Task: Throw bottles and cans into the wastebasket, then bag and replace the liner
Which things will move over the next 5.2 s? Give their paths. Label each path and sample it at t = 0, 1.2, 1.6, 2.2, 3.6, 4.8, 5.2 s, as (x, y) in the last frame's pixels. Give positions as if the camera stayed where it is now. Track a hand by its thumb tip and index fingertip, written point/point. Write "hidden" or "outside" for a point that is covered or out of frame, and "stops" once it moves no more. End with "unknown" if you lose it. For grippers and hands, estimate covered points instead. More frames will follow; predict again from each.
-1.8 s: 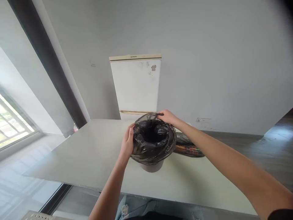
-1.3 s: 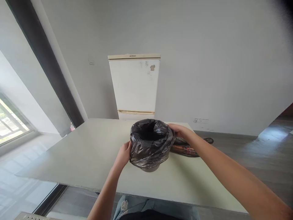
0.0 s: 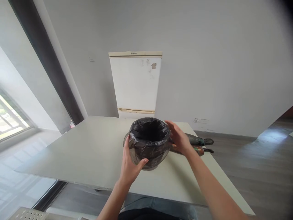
small round wastebasket: (150, 145) (150, 145) (150, 145) (150, 145) (147, 147) (140, 136) (137, 136)
black bin liner: (149, 142) (148, 143) hidden hidden (148, 144) (140, 134) (136, 134)
left hand: (126, 157)/(110, 139) (112, 152)/(114, 154) (113, 153)/(116, 154) (101, 154)/(105, 156) (120, 162)/(118, 146) (115, 150)/(114, 141) (108, 147)/(107, 144)
right hand: (156, 127)/(149, 123) (124, 139)/(128, 138) unknown

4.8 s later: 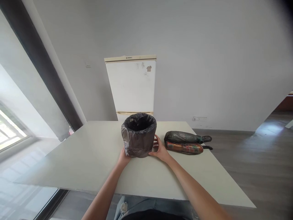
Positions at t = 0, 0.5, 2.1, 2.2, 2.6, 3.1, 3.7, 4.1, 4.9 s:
translucent black trash bag: (184, 142) (184, 142) (181, 147) (182, 150) (180, 152) (173, 155) (177, 161) (177, 158) (176, 149)
left hand: (115, 153)/(114, 144) (109, 150)/(107, 147) (134, 163)/(140, 165) (145, 157)/(146, 150) (146, 143)/(148, 145) (147, 146)/(149, 149) (151, 155)/(151, 154) (141, 150)/(144, 152) (149, 159)/(151, 154)
right hand: (131, 154)/(136, 135) (134, 151)/(132, 147) (177, 137)/(174, 141) (173, 136)/(170, 141) (165, 143)/(174, 153) (160, 153)/(157, 153) (157, 152)/(158, 152) (170, 143)/(168, 145) (176, 120)/(175, 122)

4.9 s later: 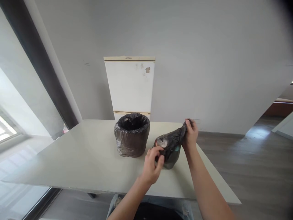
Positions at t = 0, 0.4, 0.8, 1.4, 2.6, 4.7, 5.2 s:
translucent black trash bag: (170, 149) (169, 149) (169, 151) (163, 154) (168, 155) (168, 161) (168, 161)
clear plastic bottle with teal cap: hidden hidden hidden hidden hidden (175, 190) (64, 135)
left hand: (144, 158)/(145, 153) (147, 163)/(144, 168) (133, 166)/(141, 159) (135, 164)/(141, 157) (130, 158)/(133, 155) (151, 198)/(155, 179) (77, 138)/(66, 137)

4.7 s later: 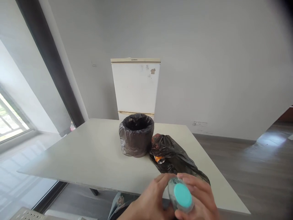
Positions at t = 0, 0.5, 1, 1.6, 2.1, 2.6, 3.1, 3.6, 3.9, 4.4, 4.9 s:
clear plastic bottle with teal cap: (179, 194) (71, 133) (105, 129) (100, 132) stops
clear plastic bottle with teal cap: hidden hidden hidden hidden (186, 164) (188, 167) (183, 179) (175, 201) (92, 144) (90, 141) (88, 141)
left hand: (154, 199)/(159, 181) (83, 136)/(72, 134) (91, 136)/(85, 134) (88, 139)/(79, 136) (87, 140)/(80, 136) (88, 140)/(78, 136) (87, 143)/(86, 142) (148, 214)/(145, 176) (88, 148)/(76, 143) (79, 144)/(65, 142) (78, 147)/(65, 145)
right hand: (166, 211)/(171, 189) (178, 178)/(182, 171) (181, 171)/(184, 169) (173, 179)/(177, 189) (172, 172)/(169, 166) (169, 168)/(171, 169) unknown

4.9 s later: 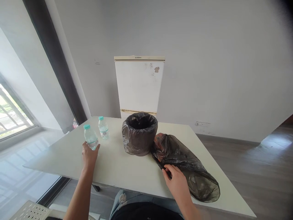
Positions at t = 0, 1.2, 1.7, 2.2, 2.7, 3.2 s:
orange soda can: hidden (165, 159) (174, 171) (147, 168) (111, 140) (114, 133)
left hand: (80, 145)/(68, 142) (73, 146)/(70, 146) (82, 145)/(82, 146) (126, 180)/(124, 159) (95, 142)/(89, 138) (99, 135)/(94, 132)
right hand: (148, 170)/(146, 170) (148, 162)/(150, 156) (152, 174)/(160, 160) (143, 194)/(149, 162) (163, 184)/(155, 178) (157, 188)/(155, 189)

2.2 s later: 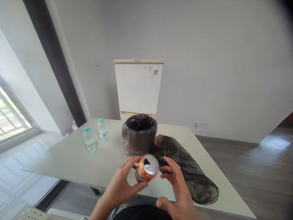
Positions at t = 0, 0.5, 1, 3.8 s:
orange soda can: (146, 169) (111, 142) (114, 135) (117, 136)
left hand: (126, 182)/(124, 161) (95, 144)/(89, 140) (99, 137)/(94, 134) (161, 190)/(163, 180)
right hand: (143, 197)/(149, 164) (164, 186)/(155, 180) (158, 190)/(155, 191) unknown

